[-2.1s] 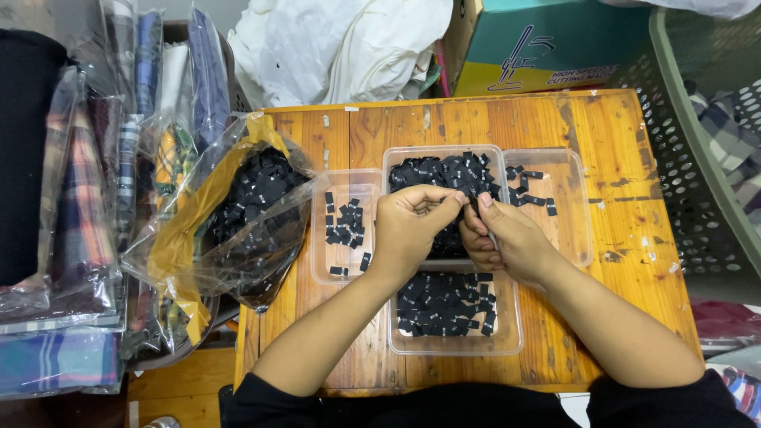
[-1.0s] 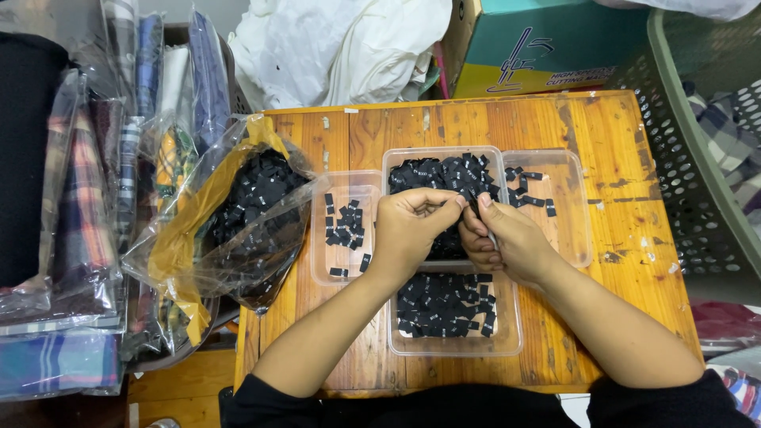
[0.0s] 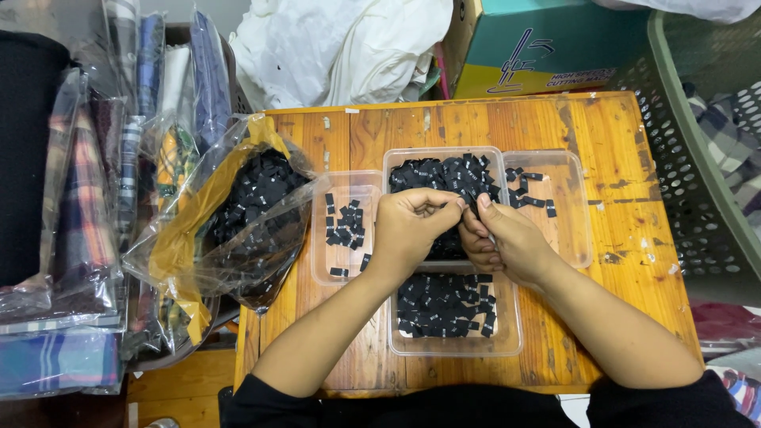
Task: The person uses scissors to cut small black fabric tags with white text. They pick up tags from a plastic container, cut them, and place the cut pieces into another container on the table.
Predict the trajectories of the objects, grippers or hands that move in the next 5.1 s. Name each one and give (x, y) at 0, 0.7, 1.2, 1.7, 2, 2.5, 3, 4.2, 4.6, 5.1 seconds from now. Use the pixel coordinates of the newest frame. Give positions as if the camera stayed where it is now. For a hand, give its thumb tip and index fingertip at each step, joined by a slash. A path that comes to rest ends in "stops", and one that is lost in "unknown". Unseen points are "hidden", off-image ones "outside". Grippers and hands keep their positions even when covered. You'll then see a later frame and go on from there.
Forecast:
black thread snips: (478, 212) (516, 190) (511, 195) (495, 197) (481, 210) (491, 196) (495, 197) (466, 220) stops
small black fabric tag: (464, 204) (469, 205) (470, 198) (443, 201) (448, 209) (459, 217) (457, 215) (445, 217) stops
left hand: (465, 200)/(464, 193) (460, 204)/(467, 198) (462, 190)/(464, 191) (436, 193)/(449, 203) (445, 210)/(444, 201) (450, 219)/(450, 211) (448, 222)/(452, 216) (441, 211)/(444, 206) stops
right hand: (485, 192)/(481, 236) (492, 190)/(480, 195) (477, 200)/(472, 200) (468, 208)/(465, 207) (456, 215)/(455, 216) (468, 200)/(459, 206) (464, 205)/(464, 205) (470, 205)/(457, 241) (466, 203)/(462, 242) (462, 203)/(467, 244)

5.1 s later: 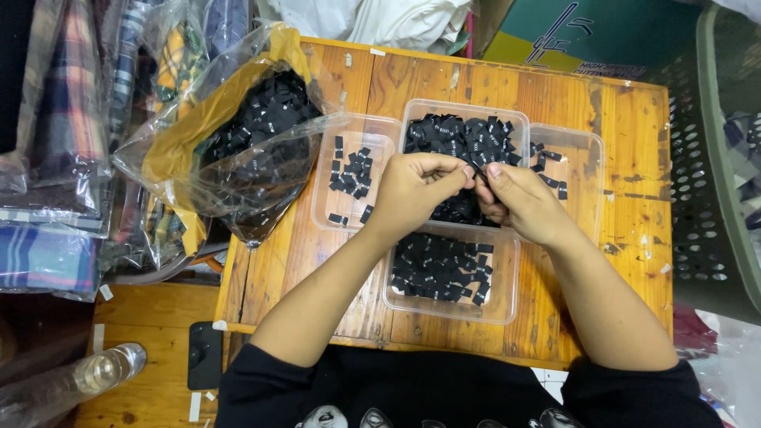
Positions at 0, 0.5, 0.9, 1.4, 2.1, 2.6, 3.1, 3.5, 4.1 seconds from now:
black thread snips: (485, 181) (485, 180) (484, 181) (486, 180) (518, 164) (520, 156) (513, 162) (507, 170) (506, 170)
small black fabric tag: (473, 175) (473, 177) (474, 179) (474, 177) (474, 178) (476, 172) (349, 141) (352, 143) (357, 145)
left hand: (468, 170)/(474, 164) (469, 171)/(475, 167) (472, 174)/(480, 169) (469, 175)/(477, 169) (471, 168)/(480, 171) (469, 174)/(473, 171) (368, 133)/(367, 144) (417, 173)/(414, 167) (439, 163)/(437, 169)
right hand: (490, 161)/(485, 205) (490, 162)/(486, 204) (491, 162)/(486, 204) (491, 161)/(489, 202) (484, 168)/(479, 165) (490, 162)/(487, 161) (481, 167)/(479, 164) (477, 170)/(475, 166) (476, 169)/(471, 165)

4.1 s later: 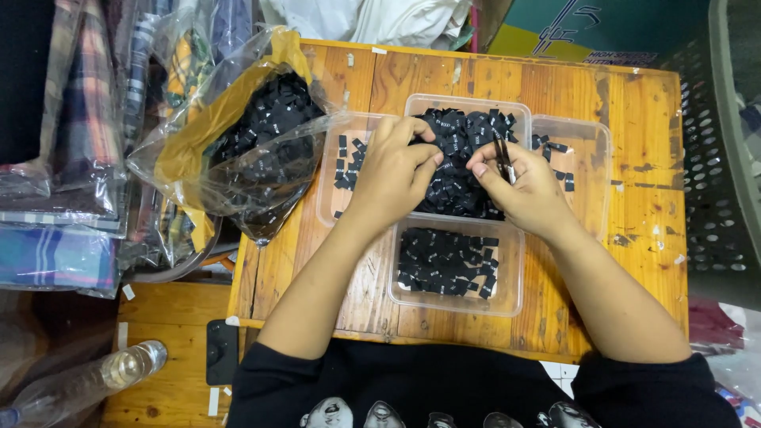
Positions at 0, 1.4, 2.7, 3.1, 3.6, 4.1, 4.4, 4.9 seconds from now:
black thread snips: (505, 163) (500, 171) (503, 163) (510, 161) (507, 171) (481, 171) stops
small black fabric tag: hidden (456, 173) (468, 171) (469, 166) stops
left hand: (439, 158)/(437, 164) (450, 171)/(452, 171) (463, 176)/(461, 177) (461, 172)/(461, 173) (460, 163)/(460, 157) (463, 166)/(463, 155) stops
right hand: (476, 163)/(471, 159) (464, 188)/(464, 174) (475, 165)/(471, 165) (475, 166)/(474, 159) (519, 141)/(472, 173) (489, 160)/(467, 192) (489, 158)/(473, 196) (487, 156)/(479, 197)

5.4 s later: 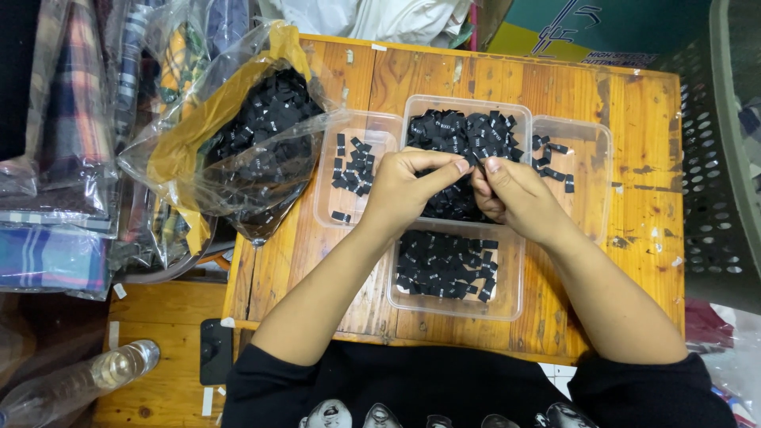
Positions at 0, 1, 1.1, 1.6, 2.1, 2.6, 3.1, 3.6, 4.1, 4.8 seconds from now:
black thread snips: (480, 170) (482, 172) (482, 172) (482, 171) (492, 167) (516, 158) (511, 161) (516, 159) stops
left hand: (470, 168)/(469, 155) (470, 169)/(470, 160) (470, 169)/(471, 161) (470, 169)/(471, 161) (469, 169)/(470, 162) (471, 170)/(472, 163) (462, 158)/(463, 153) (473, 173)/(474, 164) (471, 177)/(472, 174) (474, 176)/(473, 178)
right hand: (490, 156)/(482, 198) (490, 157)/(481, 198) (490, 157)/(483, 198) (490, 157)/(485, 198) (501, 148)/(481, 188) (480, 165)/(476, 164) (480, 172)/(478, 169) (484, 168)/(483, 169) (484, 163)/(479, 158) (485, 160)/(484, 161)

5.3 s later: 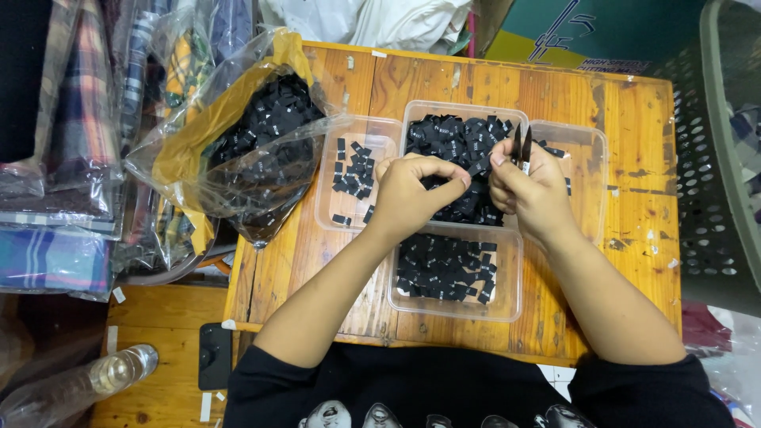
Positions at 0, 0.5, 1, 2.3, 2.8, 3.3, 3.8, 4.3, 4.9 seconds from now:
black thread snips: (522, 153) (521, 153) (518, 156) (503, 175) (505, 173) (504, 168) (482, 178) stops
small black fabric tag: (479, 168) (478, 170) (478, 169) (466, 178) (463, 175) (456, 175) (463, 167) (470, 168) (469, 169)
left hand: (468, 182)/(469, 178) (470, 183)/(467, 180) (466, 175)/(470, 171) (467, 170)/(464, 162) (462, 169)/(459, 163) (469, 179)/(469, 174) (462, 167)/(464, 159) (470, 174)/(470, 162) (470, 175)/(470, 165)
right hand: (494, 157)/(490, 158) (493, 157)/(489, 160) (491, 158)/(488, 161) (468, 185)/(471, 174) (468, 181)/(469, 173) (478, 174)/(473, 175) (493, 164)/(465, 190) (491, 160)/(475, 201) (489, 159)/(478, 203)

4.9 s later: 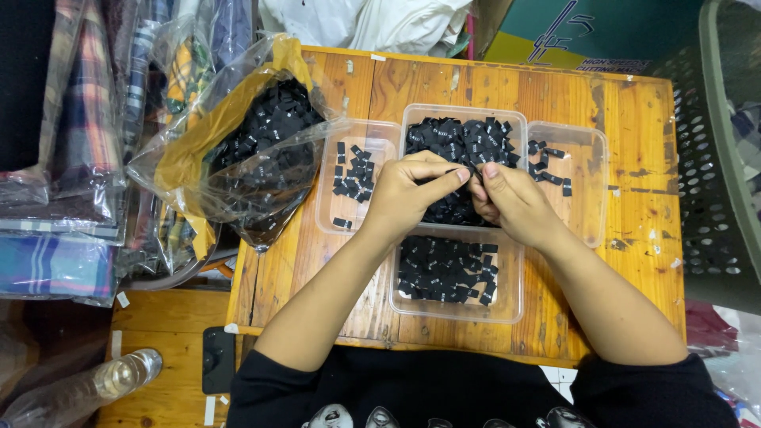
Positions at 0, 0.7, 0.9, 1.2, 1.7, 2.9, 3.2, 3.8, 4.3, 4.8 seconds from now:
black thread snips: (478, 178) (501, 174) (507, 172) (512, 167) (504, 160) (484, 175) (483, 175) (483, 174) (505, 165) (516, 163)
right hand: (488, 161)/(478, 205) (466, 179)/(468, 171) (470, 174)/(470, 169) (475, 172)/(474, 170) (492, 165)/(474, 168) (495, 156)/(480, 201) (492, 157)/(482, 201) (491, 157)/(481, 201) (477, 166)/(469, 167) (484, 170)/(482, 170)

